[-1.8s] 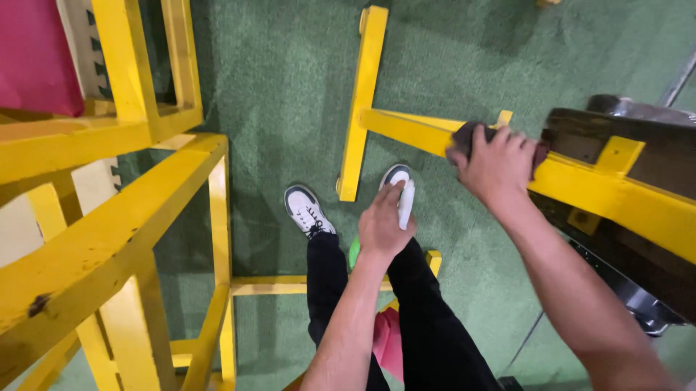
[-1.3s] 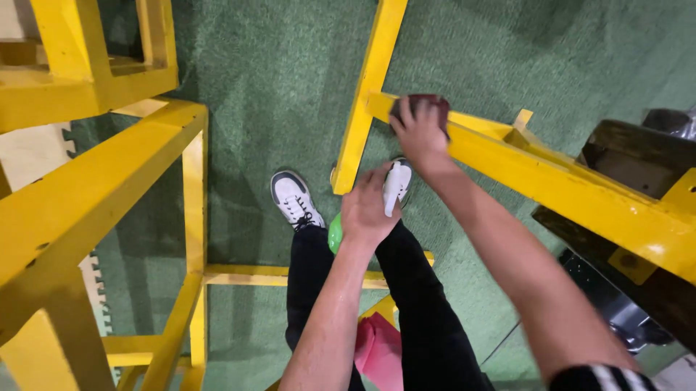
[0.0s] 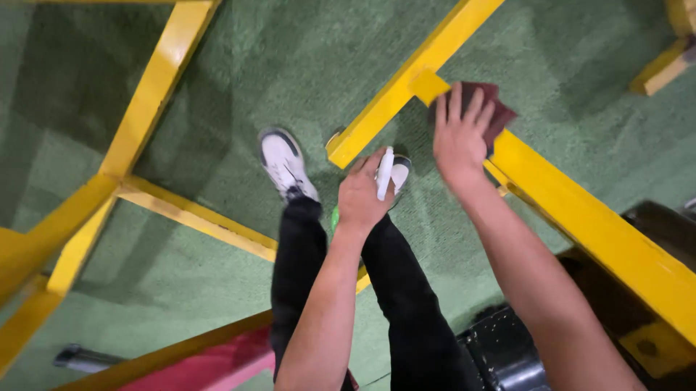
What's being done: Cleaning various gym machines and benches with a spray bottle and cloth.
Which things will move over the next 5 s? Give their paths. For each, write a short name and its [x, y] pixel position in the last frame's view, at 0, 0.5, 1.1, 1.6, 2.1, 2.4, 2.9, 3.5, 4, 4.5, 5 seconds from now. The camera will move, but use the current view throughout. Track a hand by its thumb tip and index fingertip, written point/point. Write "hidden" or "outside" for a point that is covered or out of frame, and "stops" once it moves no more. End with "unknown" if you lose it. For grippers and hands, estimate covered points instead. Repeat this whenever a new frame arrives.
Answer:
bright green spray bottle with white nozzle: [384, 177] [351, 179] [358, 165] [399, 95] [430, 79] [419, 112] [420, 188] [432, 188] [436, 217] [451, 210] [453, 207]
dark maroon cleaning cloth: [478, 111] [371, 118] [365, 133] [453, 35] [432, 54] [420, 64] [453, 151] [476, 160] [462, 137] [493, 171] [465, 127]
left hand: [390, 182]/[384, 147] [357, 181]/[348, 151] [361, 165]/[353, 134] [401, 94]/[406, 54] [426, 84]/[444, 41] [424, 107]/[437, 74] [418, 193]/[432, 162] [430, 194]/[435, 166] [433, 224]/[439, 193] [450, 221]/[449, 188] [452, 217]/[448, 184]
right hand: [444, 126]/[446, 97] [360, 134]/[365, 108] [361, 142]/[380, 126] [432, 56]/[453, 21] [484, 8]/outside [394, 81]/[403, 54] [441, 168]/[445, 143] [464, 173]/[464, 143] [450, 135]/[459, 111] [480, 178]/[500, 159] [466, 140]/[467, 118]

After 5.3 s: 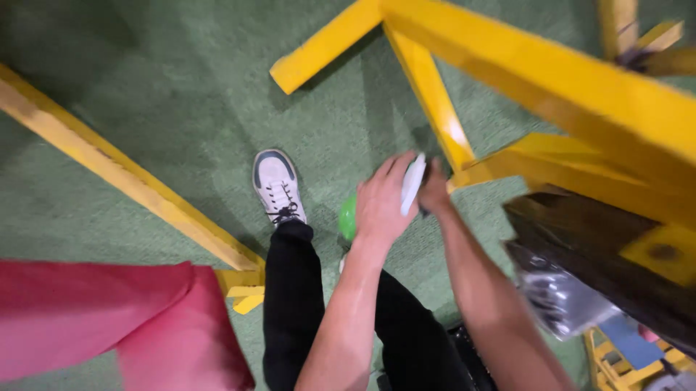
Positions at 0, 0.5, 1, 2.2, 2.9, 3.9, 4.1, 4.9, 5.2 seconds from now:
bright green spray bottle with white nozzle: [411, 187] [404, 350] hidden outside outside outside outside outside outside
dark maroon cleaning cloth: [431, 179] [369, 193] outside outside outside outside outside outside outside
left hand: [411, 191]/[410, 153] [410, 352]/[400, 279] unknown
right hand: [410, 178]/[424, 162] [364, 227]/[356, 207] outside outside outside outside outside outside outside

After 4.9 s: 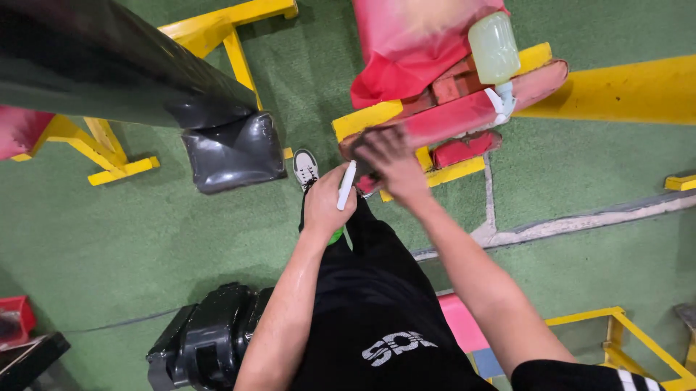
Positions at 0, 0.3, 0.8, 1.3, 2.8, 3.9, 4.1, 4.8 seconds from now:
bright green spray bottle with white nozzle: [346, 188] [345, 185] [354, 174] [382, 164] [445, 194] [485, 195] [487, 187] [497, 183]
dark maroon cleaning cloth: [375, 150] [413, 116] [433, 137] [436, 166] [514, 210] [488, 185] [476, 176] [474, 168]
pale translucent green spray bottle: [495, 54] [495, 54] [495, 54] [495, 54] [499, 186] [492, 167] [484, 157] [480, 148]
left hand: [349, 188]/[348, 163] [348, 184]/[350, 159] [357, 174]/[365, 153] [385, 165]/[393, 151] [448, 195]/[458, 178] [488, 197]/[490, 189] [489, 189]/[491, 179] [502, 183]/[502, 175]
right hand: [379, 170]/[366, 146] [399, 114]/[409, 100] [449, 132]/[471, 130] [450, 159]/[459, 151] [509, 198]/[511, 205] [496, 176]/[493, 180] [487, 165]/[484, 170] [485, 155]/[483, 155]

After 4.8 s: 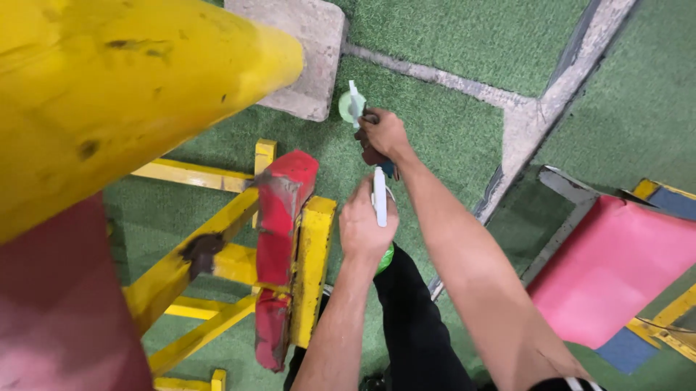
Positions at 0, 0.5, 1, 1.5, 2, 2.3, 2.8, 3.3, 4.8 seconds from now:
bright green spray bottle with white nozzle: [380, 200] [334, 279] [236, 358] [239, 340] [230, 347] [235, 353] outside outside outside
dark maroon cleaning cloth: [372, 148] [319, 155] [272, 252] [269, 180] [259, 208] [273, 273] [289, 282] [306, 237] [256, 326]
left hand: [385, 193]/[375, 175] [343, 280]/[332, 256] [245, 355]/[238, 336] [243, 338]/[236, 323] [232, 338]/[217, 321] [241, 353]/[232, 330] outside/[235, 379] outside/[246, 390] outside/[236, 376]
right hand: [360, 120]/[363, 114] [328, 169]/[313, 146] [251, 296]/[242, 263] [233, 224]/[245, 199] [251, 229]/[238, 199] [267, 303]/[249, 281] [284, 300]/[278, 270] [312, 251]/[306, 224] [252, 368]/[243, 346]

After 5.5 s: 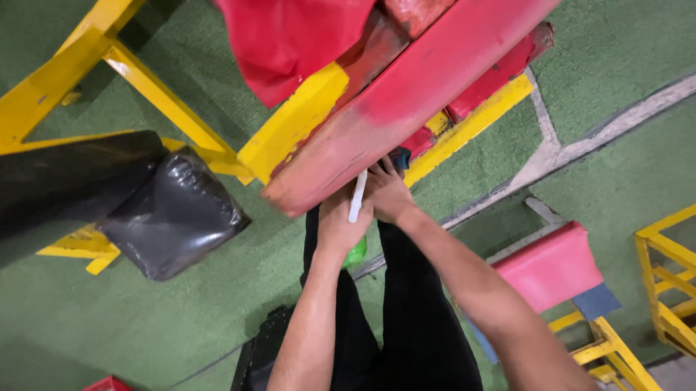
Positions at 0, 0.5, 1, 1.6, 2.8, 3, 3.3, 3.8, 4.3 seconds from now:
bright green spray bottle with white nozzle: [357, 200] [339, 259] [239, 272] [312, 242] [571, 67] [566, 61] [562, 60] [451, 118] [318, 199]
dark maroon cleaning cloth: [394, 163] [439, 199] [308, 141] [402, 124] [543, 31] [520, 57] outside outside [348, 27]
left hand: [368, 200]/[361, 171] [348, 262]/[351, 224] [256, 274]/[243, 231] [326, 245]/[328, 218] [578, 71]/[569, 5] [573, 66]/outside [572, 70]/[573, 3] [462, 120]/[454, 44] [329, 201]/[313, 135]
right hand: [366, 197]/[356, 174] [448, 206]/[421, 186] [304, 184]/[294, 126] [371, 148]/[422, 105] outside [549, 7]/[487, 4] outside outside [371, 66]/[339, 26]

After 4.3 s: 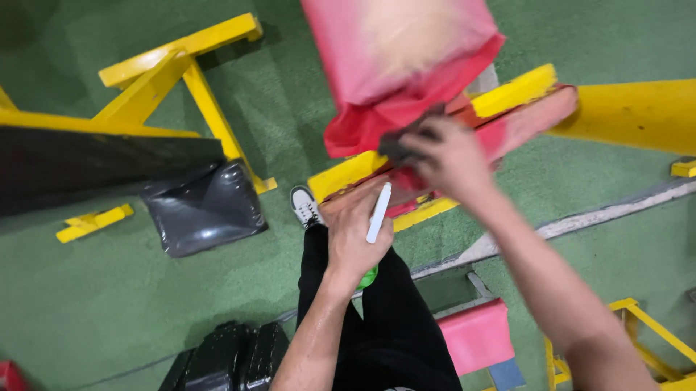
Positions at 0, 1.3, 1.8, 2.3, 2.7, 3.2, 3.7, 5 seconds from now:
bright green spray bottle with white nozzle: [377, 215] [331, 245] [367, 242] [358, 256] [353, 287] [472, 322] [692, 369] outside
dark maroon cleaning cloth: [411, 141] [437, 199] [434, 188] [432, 177] [389, 214] [499, 281] [637, 339] outside
left hand: [384, 217]/[383, 184] [337, 246]/[344, 217] [369, 243]/[376, 220] [363, 262]/[368, 236] [362, 299]/[366, 263] [477, 333]/[483, 303] [695, 384]/[695, 357] outside
right hand: [416, 160]/[407, 140] [441, 201]/[448, 196] [430, 186]/[416, 164] [413, 186]/[440, 170] [396, 214]/[426, 190] [506, 289]/[519, 258] [652, 343]/[662, 320] outside

